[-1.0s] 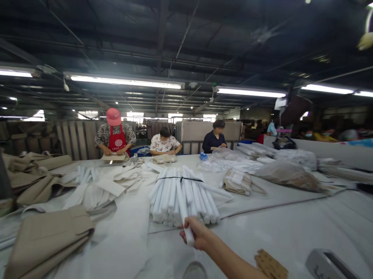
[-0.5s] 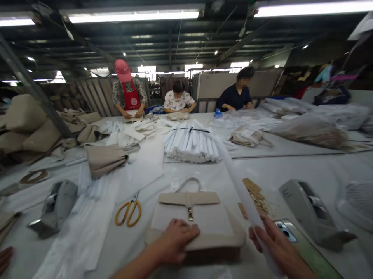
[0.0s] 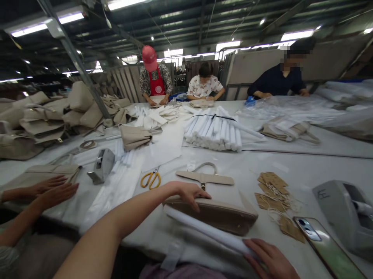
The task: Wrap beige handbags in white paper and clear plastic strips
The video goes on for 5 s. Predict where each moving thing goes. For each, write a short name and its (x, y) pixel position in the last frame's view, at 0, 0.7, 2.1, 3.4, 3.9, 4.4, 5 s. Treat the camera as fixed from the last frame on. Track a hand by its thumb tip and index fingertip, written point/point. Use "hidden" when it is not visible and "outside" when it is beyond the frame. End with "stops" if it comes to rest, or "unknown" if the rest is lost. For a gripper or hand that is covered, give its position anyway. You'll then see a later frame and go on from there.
beige handbag with gold clasp: (207, 200) (207, 200) (204, 204) (204, 192) (203, 193) (201, 194) (205, 193)
clear plastic strip: hidden (242, 203) (242, 203) hidden hidden hidden (220, 172)
left hand: (198, 211)/(212, 198) (199, 210)/(211, 202) (191, 213)/(211, 214) (184, 209)/(194, 205) unknown
right hand: (250, 255)/(244, 241) (231, 228)/(228, 221) (253, 232)/(262, 217) unknown

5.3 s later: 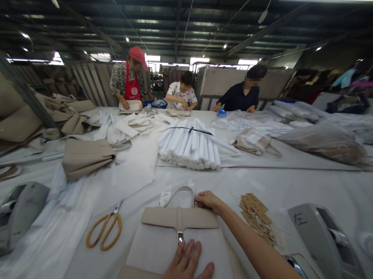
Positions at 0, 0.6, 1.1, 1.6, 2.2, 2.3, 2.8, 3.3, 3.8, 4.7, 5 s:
beige handbag with gold clasp: (180, 246) (178, 245) (178, 242) (178, 239) (174, 256) (175, 256) (176, 262) (175, 263) (177, 268) stops
clear plastic strip: (197, 198) (194, 182) (197, 187) (192, 179) (199, 233) (201, 236) (203, 248) (202, 243) (205, 251) (207, 263) (207, 267)
right hand: (192, 196)/(194, 200) (192, 183)/(193, 186) (193, 184)/(197, 183) (193, 168)/(196, 170) (209, 259)/(196, 255) outside/(199, 271) outside outside/(203, 262) outside outside outside

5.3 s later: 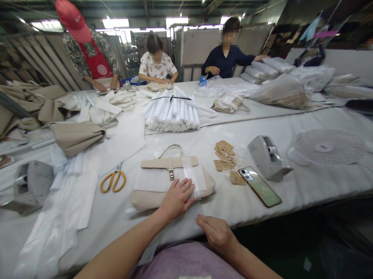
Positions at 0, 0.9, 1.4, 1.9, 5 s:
left hand: (194, 199)/(196, 186) (199, 199)/(197, 186) (189, 186)/(192, 187) (191, 207)/(197, 195) (194, 206)/(198, 193)
right hand: (207, 223)/(195, 220) (193, 183)/(192, 187) (193, 182)/(193, 186) (193, 182)/(194, 185) (277, 186)/(278, 189)

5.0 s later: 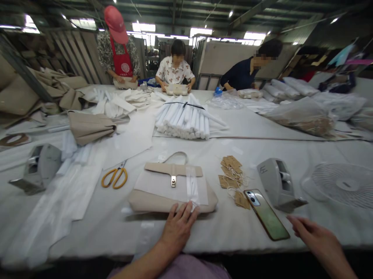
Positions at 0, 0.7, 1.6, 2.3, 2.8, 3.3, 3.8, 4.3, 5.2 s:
beige handbag with gold clasp: (173, 189) (171, 190) (171, 189) (173, 188) (166, 188) (170, 185) (166, 180) (164, 178) (169, 187)
clear plastic strip: (146, 236) (146, 236) (146, 236) (146, 236) (146, 236) (146, 236) (167, 157) (164, 154) (159, 157)
left hand: (190, 222)/(197, 209) (190, 222)/(196, 209) (191, 221)/(195, 207) (137, 210)/(121, 185) (129, 204)/(136, 186) (150, 216)/(150, 180) (154, 197)/(154, 183) (153, 190)/(153, 183) (155, 213)/(157, 186)
right hand: (284, 219)/(284, 223) (198, 196)/(195, 200) unknown

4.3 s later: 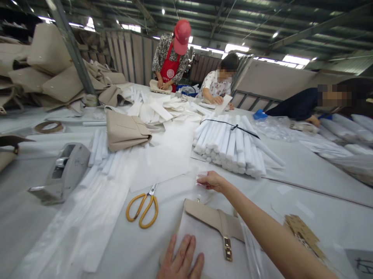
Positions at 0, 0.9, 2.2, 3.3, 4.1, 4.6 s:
beige handbag with gold clasp: (217, 250) (224, 270) (228, 260) outside outside (222, 276)
clear plastic strip: (201, 188) (212, 211) (213, 172) (190, 250) (189, 241) (189, 233)
left hand: (198, 265)/(201, 255) outside/(204, 260) outside/(206, 260) outside/(189, 273) outside/(175, 264) outside/(174, 267)
right hand: (197, 175)/(197, 177) (208, 211)/(201, 206) (212, 157)/(211, 164) outside/(185, 275) outside/(176, 262) outside/(176, 258)

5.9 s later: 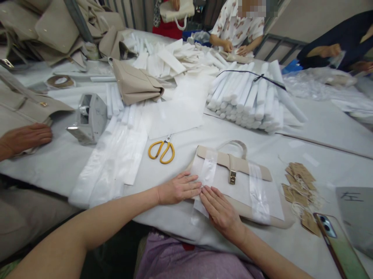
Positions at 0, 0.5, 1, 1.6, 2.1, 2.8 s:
left hand: (190, 193)/(199, 191) (190, 197)/(201, 192) (198, 202)/(204, 194) (196, 201)/(203, 195) stops
right hand: (210, 204)/(199, 195) (207, 218)/(198, 202) (213, 216)/(204, 204) (207, 220)/(199, 215) (207, 217)/(196, 213) (205, 221)/(197, 214)

